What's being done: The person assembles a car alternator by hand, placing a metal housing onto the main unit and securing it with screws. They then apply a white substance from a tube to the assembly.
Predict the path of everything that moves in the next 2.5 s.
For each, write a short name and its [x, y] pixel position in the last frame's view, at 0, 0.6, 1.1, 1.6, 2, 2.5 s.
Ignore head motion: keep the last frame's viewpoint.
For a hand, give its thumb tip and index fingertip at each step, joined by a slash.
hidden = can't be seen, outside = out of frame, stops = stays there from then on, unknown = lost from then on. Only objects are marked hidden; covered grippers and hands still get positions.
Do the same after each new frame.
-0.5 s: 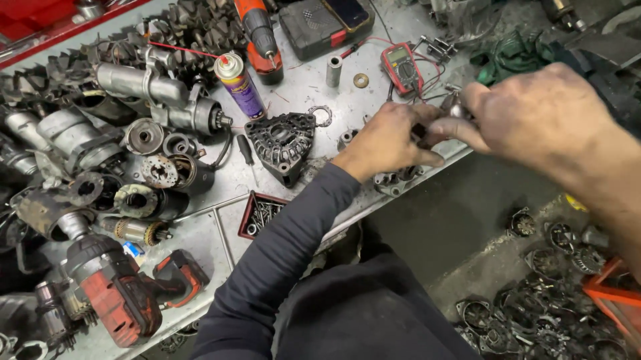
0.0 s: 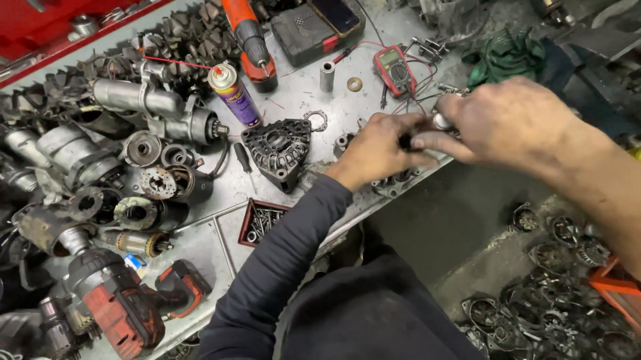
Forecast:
metal bearing puller tool: [436, 125] [429, 146] [429, 134] [426, 124] [407, 135] [426, 131]
alternator main unit with rotor: [389, 172] [385, 183] [389, 175] [389, 173] [384, 167] [378, 163]
left hand: [429, 162]/[433, 129] [430, 168]/[430, 136] [433, 159]/[431, 123] [427, 158]/[419, 116] [414, 165]/[415, 111] [364, 199]/[361, 129]
right hand: [432, 152]/[445, 130] [428, 154]/[444, 119] [431, 145]/[462, 115] [428, 143]/[457, 112] [421, 152]/[421, 114] [423, 112]/[425, 141]

